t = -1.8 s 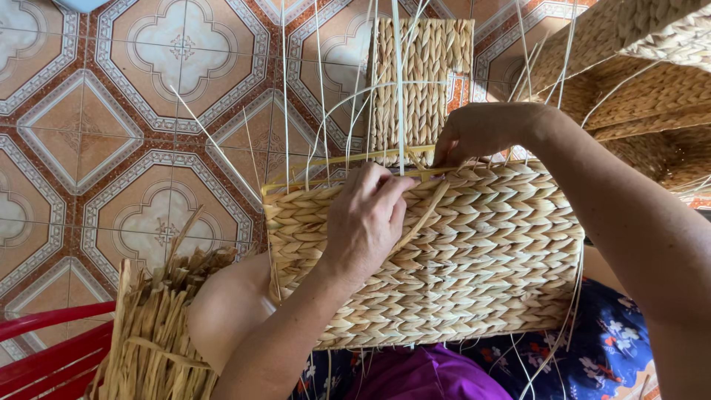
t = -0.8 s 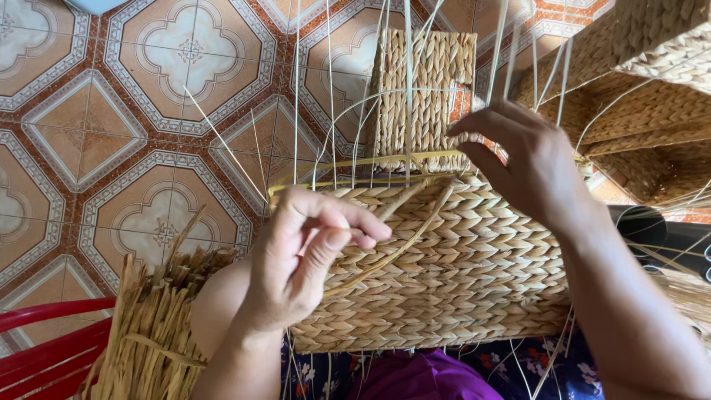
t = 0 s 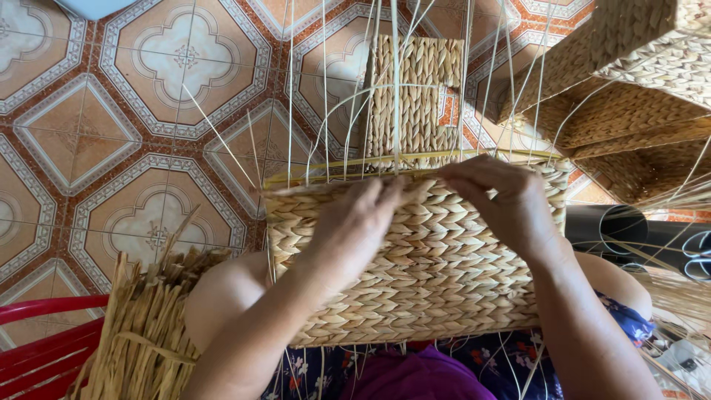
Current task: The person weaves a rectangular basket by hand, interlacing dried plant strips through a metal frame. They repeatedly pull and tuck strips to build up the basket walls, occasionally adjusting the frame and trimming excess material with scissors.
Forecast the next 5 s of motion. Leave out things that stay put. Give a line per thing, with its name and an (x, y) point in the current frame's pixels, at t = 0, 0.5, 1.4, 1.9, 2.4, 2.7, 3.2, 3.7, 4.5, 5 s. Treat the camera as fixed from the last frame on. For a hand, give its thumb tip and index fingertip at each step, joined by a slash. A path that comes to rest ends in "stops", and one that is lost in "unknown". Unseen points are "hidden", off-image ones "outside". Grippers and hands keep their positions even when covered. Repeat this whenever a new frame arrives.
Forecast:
rectangular woven basket on a metal frame: (420, 256) (425, 251) (425, 253) (424, 256) (430, 256) stops
dried plant strip: (339, 187) (297, 150) (240, 157) (229, 160) (233, 196) (237, 239) (327, 195) (306, 75) (253, 168) (343, 184)
left hand: (390, 222)/(397, 174) (399, 162)/(397, 157) (368, 209)/(366, 182) (379, 176)/(368, 161) (387, 182)/(388, 178) (333, 182)/(325, 180) (318, 203)/(312, 191) (342, 171)/(330, 151) (326, 194)/(322, 171) (324, 186)/(327, 177)
right hand: (452, 180)/(447, 169) (416, 166)/(417, 159) (409, 160)/(407, 158) (402, 169)/(400, 168) (395, 168)/(396, 166) (387, 173)/(390, 171) (376, 183)/(376, 175) (382, 168)/(387, 158) (370, 171)/(368, 172) (370, 172)/(370, 166)

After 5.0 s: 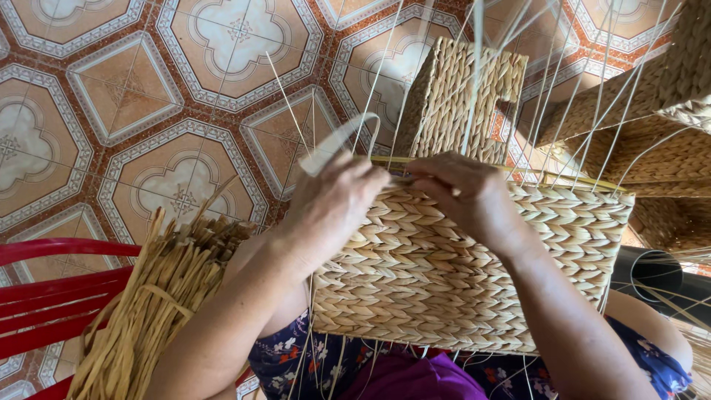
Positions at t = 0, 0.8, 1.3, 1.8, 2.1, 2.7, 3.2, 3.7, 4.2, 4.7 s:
dried plant strip: (398, 181) (393, 195) (363, 207) (363, 207) (363, 207) (363, 207) (363, 207) (363, 207) (363, 207) (393, 180)
dried plant strip: hidden hidden hidden (144, 257) (122, 309) (229, 278) (315, 253) (333, 225) (268, 240) (264, 224)
left hand: (376, 181)/(380, 172) (381, 195)/(382, 178) (253, 191)/(253, 178) (150, 275)/(148, 268) (173, 280)/(163, 301) (208, 253)/(225, 243) (228, 189)/(255, 165) (203, 160)/(230, 148) (400, 246)/(404, 212) (395, 167)/(388, 163)
right hand: (423, 175)/(424, 169) (410, 169)/(407, 171) (475, 187)/(469, 171) (528, 268)/(522, 273) (523, 277)/(516, 279) (388, 317)/(375, 279) (442, 330)/(432, 333) (519, 320)/(513, 303) (415, 238)/(413, 228) (423, 162)/(425, 152)

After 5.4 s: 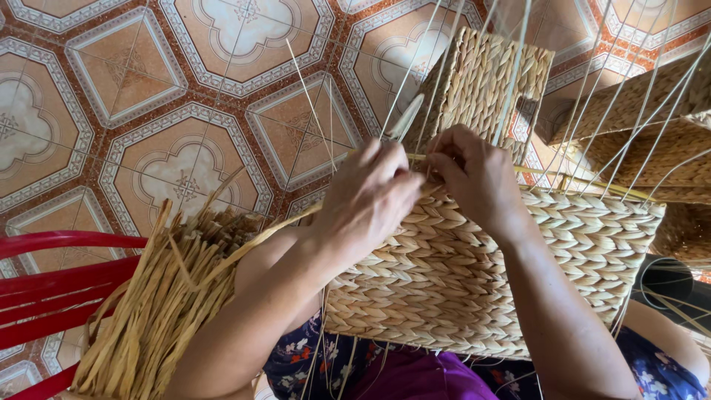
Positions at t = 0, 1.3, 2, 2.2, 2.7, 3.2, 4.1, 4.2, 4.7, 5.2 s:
dried plant strip: hidden (415, 162) hidden hidden hidden hidden hidden hidden hidden (346, 215)
dried plant strip: (272, 231) (261, 240) (243, 253) (232, 258) (301, 170) (282, 147) (216, 295) (225, 279) (292, 178) hidden
left hand: (412, 196)/(408, 175) (378, 176)/(399, 174) (372, 188)/(367, 178) (376, 191)/(349, 182) (365, 149)/(381, 115) (390, 154)/(395, 157) (363, 195)/(355, 172) (371, 209)/(367, 174) (319, 127)/(352, 142) (341, 176)/(358, 175)
right hand: (436, 156)/(437, 157) (420, 163)/(410, 157) (397, 177)/(400, 171) (392, 168)/(398, 166) (407, 162)/(411, 158) (406, 165)/(408, 159) (396, 158)/(399, 157) (399, 157)/(402, 155) (373, 168)/(375, 163) (372, 157)/(371, 157)

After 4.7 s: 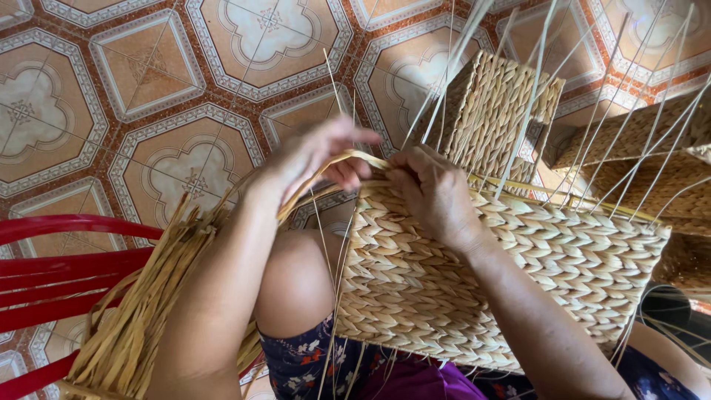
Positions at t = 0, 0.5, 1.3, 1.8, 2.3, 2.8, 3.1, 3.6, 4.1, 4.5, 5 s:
dried plant strip: hidden (369, 211) hidden hidden (307, 246) stops
dried plant strip: (317, 172) hidden hidden (282, 178) (306, 157) (298, 176) (296, 180) (304, 214) (434, 213) (474, 151) (414, 171)
left hand: (348, 125)/(377, 143) (368, 173)/(384, 174) (362, 182)/(357, 169) (363, 194)/(348, 174) (358, 170)/(361, 175) (361, 176)/(365, 175) (363, 175)/(368, 176) (363, 177)/(373, 178) (348, 168)/(357, 174) (340, 159)/(346, 162) (314, 135)/(316, 148)
right hand: (395, 169)/(398, 165) (395, 159)/(393, 158) (390, 170)/(390, 163) (382, 162)/(381, 160) (378, 169)/(381, 167) (398, 195)/(382, 173) (374, 178)/(375, 171) (380, 172)/(374, 171) (387, 165)/(382, 169) (408, 163)/(400, 154) (481, 162)/(480, 139)

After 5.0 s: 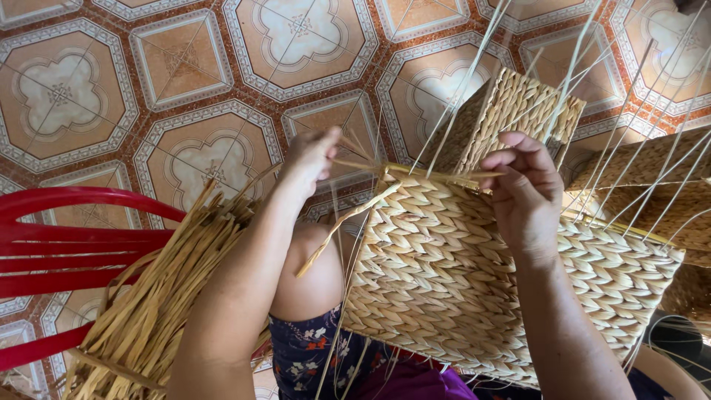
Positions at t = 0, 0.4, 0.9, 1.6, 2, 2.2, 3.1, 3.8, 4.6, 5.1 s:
dried plant strip: (433, 174) (339, 160) (302, 137) (499, 219) (530, 186) (507, 126) (452, 75) (431, 92) (404, 143) (396, 164)
left hand: (337, 134)/(338, 148) (307, 123)/(311, 143) (257, 111)/(266, 109) (403, 169)/(405, 151) (393, 156)/(383, 158) (384, 148)/(378, 150) (384, 144)/(376, 148) (388, 155)/(386, 155) (386, 156)/(385, 154) (393, 173)/(385, 166)
right hand: (500, 169)/(501, 146) (499, 168)/(496, 150) (494, 170)/(489, 157) (545, 247)/(518, 237) (614, 255)/(607, 251) (575, 212)/(572, 210) (406, 161)/(410, 154) (394, 169)/(401, 162) (404, 178)/(404, 169) (399, 161)/(394, 160)

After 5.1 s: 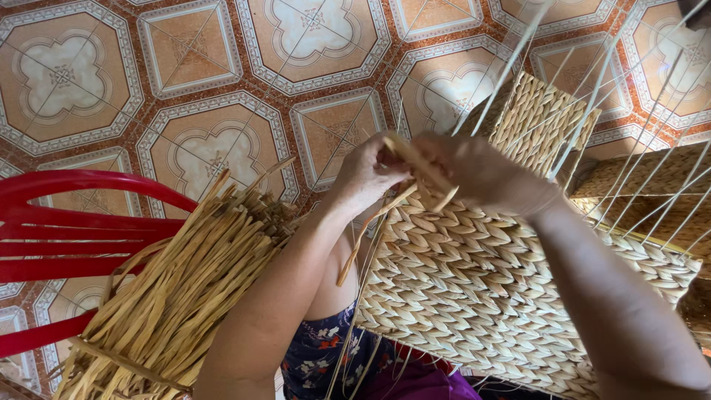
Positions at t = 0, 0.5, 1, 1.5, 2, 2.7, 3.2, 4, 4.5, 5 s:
dried plant strip: (366, 224) (366, 224) (366, 224) (366, 224) (366, 224) (366, 224) (408, 173) (418, 151) (424, 137) (422, 140)
dried plant strip: (417, 161) (381, 211) (383, 206) (392, 173) (399, 165) (413, 173) hidden hidden hidden hidden
left hand: (411, 170)/(403, 162) (411, 165)/(405, 160) (411, 171)/(405, 166) (394, 157)/(404, 162) (390, 160)/(401, 161) (401, 171)/(403, 166) (392, 177)/(395, 172) (411, 169)/(409, 173) (416, 170)/(407, 182) (422, 178)/(418, 183)
right hand: (423, 158)/(417, 156) (425, 171)/(424, 166) (424, 165)/(415, 169) (430, 164)/(437, 168) (446, 172)/(440, 170) (437, 170)/(430, 172) (432, 179)/(430, 183) (419, 168)/(420, 164) (426, 112)/(429, 111) (431, 146)/(428, 146)

